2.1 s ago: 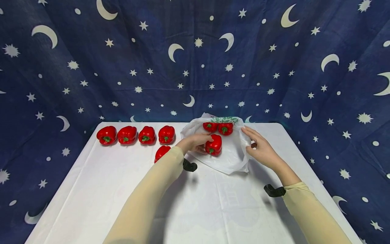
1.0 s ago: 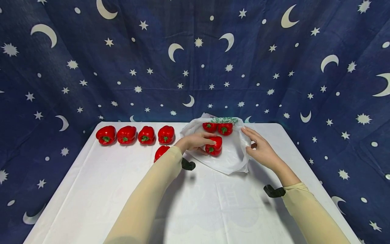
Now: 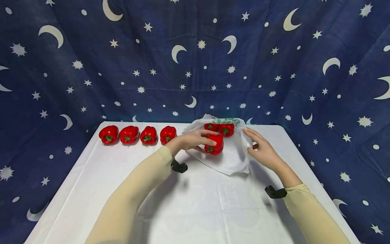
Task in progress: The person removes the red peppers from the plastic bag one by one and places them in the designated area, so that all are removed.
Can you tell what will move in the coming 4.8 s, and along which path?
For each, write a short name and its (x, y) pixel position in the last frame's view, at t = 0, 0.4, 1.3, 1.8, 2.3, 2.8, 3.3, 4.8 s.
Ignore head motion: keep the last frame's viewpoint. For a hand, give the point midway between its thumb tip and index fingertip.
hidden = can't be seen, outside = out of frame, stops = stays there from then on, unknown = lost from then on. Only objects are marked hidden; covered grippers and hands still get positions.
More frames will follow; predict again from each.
red bell pepper: (214, 144) (199, 141) (146, 134) (140, 147) (142, 154) (141, 156) stops
left hand: (218, 139) (202, 136) (147, 130) (141, 143) (143, 149) (143, 151) (145, 152) (141, 151)

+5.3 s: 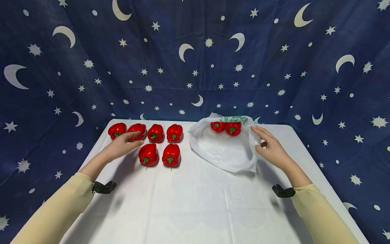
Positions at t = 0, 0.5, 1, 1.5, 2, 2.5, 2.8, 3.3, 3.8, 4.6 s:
left hand: (142, 138) (181, 140) (218, 142) (222, 133) (214, 126) (217, 125) (217, 124) (217, 127) (217, 129) (221, 129)

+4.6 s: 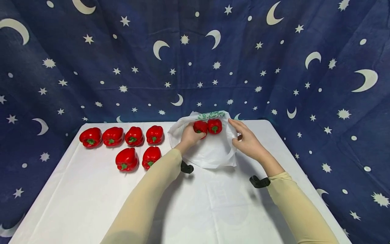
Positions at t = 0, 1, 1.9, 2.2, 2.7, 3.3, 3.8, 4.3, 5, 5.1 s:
red bell pepper: (200, 127) (202, 140) (202, 140) (202, 140) (202, 145) (187, 147) (160, 143) (116, 141) (96, 156) (97, 159)
left hand: (202, 128) (204, 134) (206, 134) (206, 135) (206, 138) (191, 139) (162, 135) (116, 131) (95, 149) (96, 151)

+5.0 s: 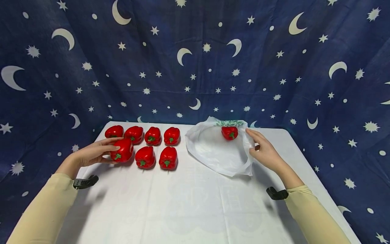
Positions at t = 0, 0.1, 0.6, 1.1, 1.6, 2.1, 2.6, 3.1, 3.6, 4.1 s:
left hand: (119, 144) (120, 146) (122, 150) (121, 150) (120, 148) (114, 138) (140, 134) (170, 142) (200, 148) (218, 148)

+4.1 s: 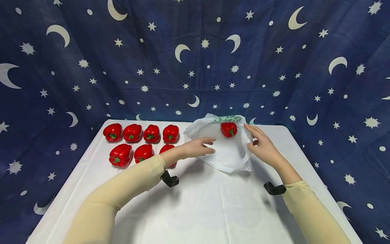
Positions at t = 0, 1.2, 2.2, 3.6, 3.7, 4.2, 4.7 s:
red bell pepper: (229, 129) (229, 129) (229, 128) (223, 143) (222, 144) (221, 148) (220, 148)
left hand: (217, 146) (221, 130) (228, 128) (221, 142) (220, 143) (221, 146) (226, 143)

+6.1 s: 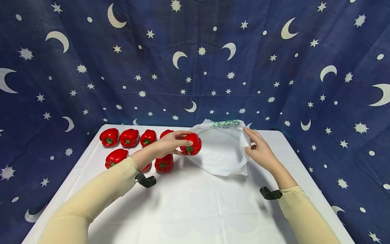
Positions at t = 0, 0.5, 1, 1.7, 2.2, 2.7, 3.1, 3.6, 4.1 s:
red bell pepper: (191, 144) (170, 142) (141, 138) (100, 137) (93, 150) (93, 158) stops
left hand: (193, 139) (171, 136) (141, 132) (97, 131) (92, 143) (94, 152) (96, 154) (96, 153) (93, 151)

